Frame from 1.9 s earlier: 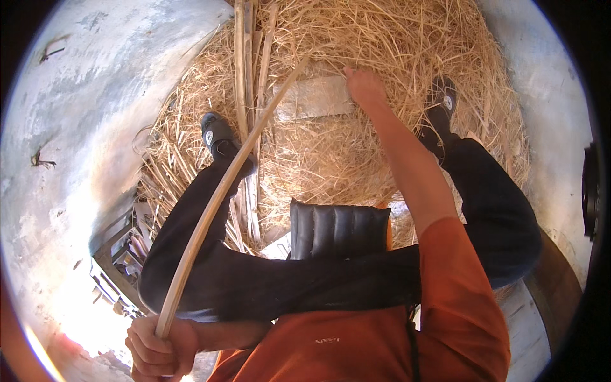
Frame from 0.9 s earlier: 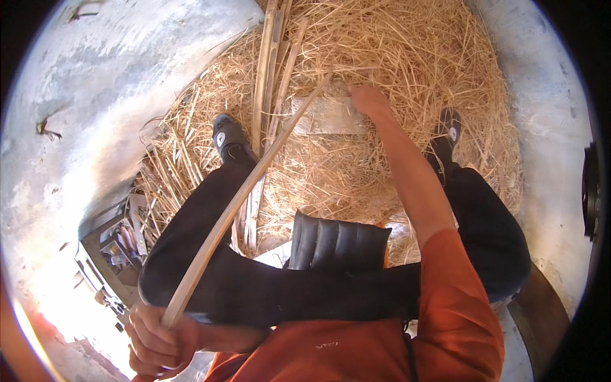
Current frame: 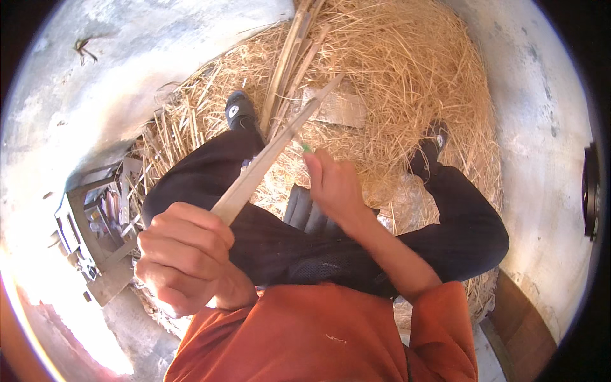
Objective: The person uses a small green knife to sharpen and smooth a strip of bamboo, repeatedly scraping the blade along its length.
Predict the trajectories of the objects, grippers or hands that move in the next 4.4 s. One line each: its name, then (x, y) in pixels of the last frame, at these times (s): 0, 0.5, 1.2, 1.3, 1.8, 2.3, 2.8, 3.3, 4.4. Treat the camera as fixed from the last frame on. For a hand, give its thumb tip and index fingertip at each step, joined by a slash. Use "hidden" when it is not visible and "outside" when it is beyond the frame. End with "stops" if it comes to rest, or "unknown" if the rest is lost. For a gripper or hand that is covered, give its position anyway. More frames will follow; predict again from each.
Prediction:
long bamboo strip: (270, 153) (286, 147) (267, 149) (272, 152) (264, 163) (262, 157) (281, 172) (283, 157) (281, 126)
small green-handled knife: (305, 146) (321, 114) (284, 177) (271, 188) (290, 149) (313, 116) (315, 110) (378, 114) (362, 85)
left hand: (157, 306)/(196, 281) (160, 310)/(201, 283) (124, 288)/(187, 278) (134, 294)/(196, 280) (130, 267)/(184, 272) (113, 252)/(171, 264) (131, 265)/(186, 268) (128, 275)/(188, 271) (105, 283)/(164, 279)
right hand: (307, 157)/(317, 167) (324, 121)/(330, 132) (291, 191)/(295, 192) (277, 209)/(287, 213) (292, 168)/(305, 176) (321, 122)/(330, 130) (317, 118)/(328, 129) (377, 122)/(377, 125) (361, 88)/(367, 96)

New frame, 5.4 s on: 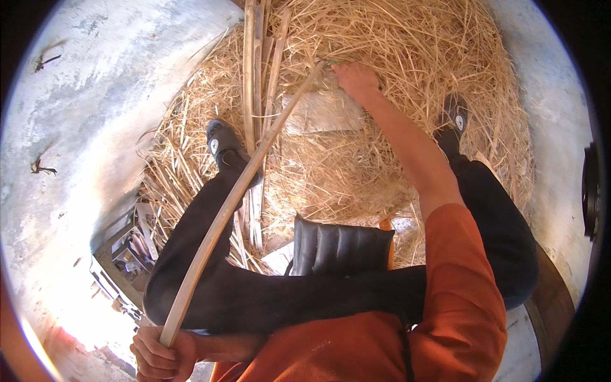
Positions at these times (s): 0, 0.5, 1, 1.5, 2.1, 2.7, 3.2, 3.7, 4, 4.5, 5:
long bamboo strip: (236, 194) (209, 248) (216, 370) (226, 370) (208, 372) (207, 372) (222, 381) outside outside outside outside
small green-handled knife: (331, 65) (353, 89) (258, 324) (258, 296) (244, 370) (238, 312) (239, 323) (240, 319) (256, 306) (288, 220) (309, 168)
left hand: (125, 377)/(163, 370) outside outside outside outside outside outside outside unknown
right hand: (333, 69)/(346, 70) (353, 88)/(375, 98) (265, 342)/(279, 327) (268, 311)/(280, 303) outside/(270, 375) (250, 328)/(266, 319) (248, 339)/(266, 331) (256, 336)/(275, 324) (275, 327)/(293, 316) (292, 235)/(311, 230) (311, 180)/(331, 184)

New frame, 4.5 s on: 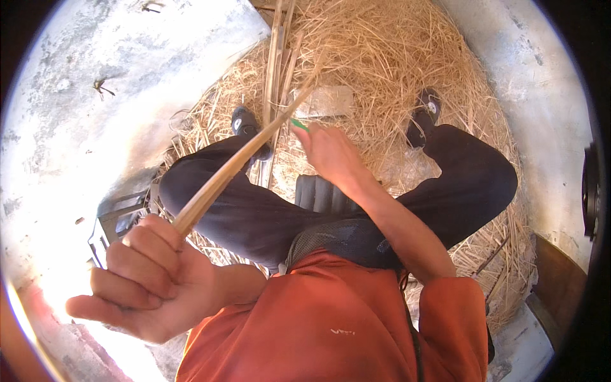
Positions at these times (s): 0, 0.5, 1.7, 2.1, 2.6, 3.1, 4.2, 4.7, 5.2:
long bamboo strip: (243, 155) (236, 153) (229, 149) (209, 147) (217, 168) (233, 170) (248, 159) stops
small green-handled knife: (296, 122) (313, 112) (338, 88) (268, 107) (253, 181) (265, 164) (281, 162) (273, 166) (284, 143)
left hand: (85, 298)/(148, 299) (69, 296)/(136, 297) (49, 256)/(72, 246) (61, 275)/(73, 258) (93, 310)/(125, 304) (88, 313)/(149, 320) (108, 274)/(67, 296) (108, 255)/(72, 304) (123, 259)/(83, 274)
right hand: (297, 127)/(311, 141) (314, 117)/(329, 130) (337, 89)/(345, 95) (276, 115)/(285, 124) (258, 194)/(275, 191) (274, 180)/(289, 177) (289, 178)/(305, 172) (292, 174)/(303, 184) (300, 153)/(314, 163)

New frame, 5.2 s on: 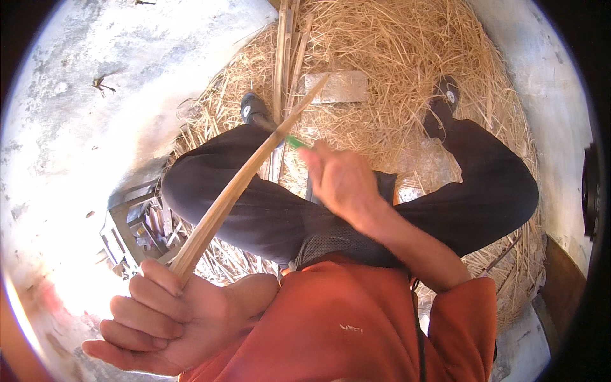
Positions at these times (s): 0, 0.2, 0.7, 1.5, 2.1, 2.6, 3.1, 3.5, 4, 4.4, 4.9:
long bamboo strip: (246, 173) (256, 169) (248, 167) (245, 178) (237, 187) (236, 192) (247, 233) (225, 281) (247, 277) (251, 234) (255, 198)
small green-handled knife: (291, 140) (321, 115) (311, 126) (275, 173) (270, 168) (265, 165) (285, 155) (297, 156) (293, 152) (301, 138) (332, 116)
left hand: (122, 284)/(86, 301) (111, 299)/(76, 305) (127, 332)/(88, 298) (109, 370)/(101, 320) (101, 350)/(153, 346) (95, 351)/(154, 345) (108, 371)/(160, 348) (117, 362)/(160, 358) outside/(173, 360) (81, 367)/(151, 352) (88, 367)/(137, 343)
right hand: (309, 152)/(324, 162) (323, 130)/(335, 144) (326, 137)/(330, 148) (282, 198)/(300, 197) (278, 206)/(299, 204) (279, 202)/(294, 203) (302, 178)/(310, 191) (304, 177)/(323, 180) (307, 172)/(323, 175) (316, 155)/(329, 164) (329, 126)/(338, 133)

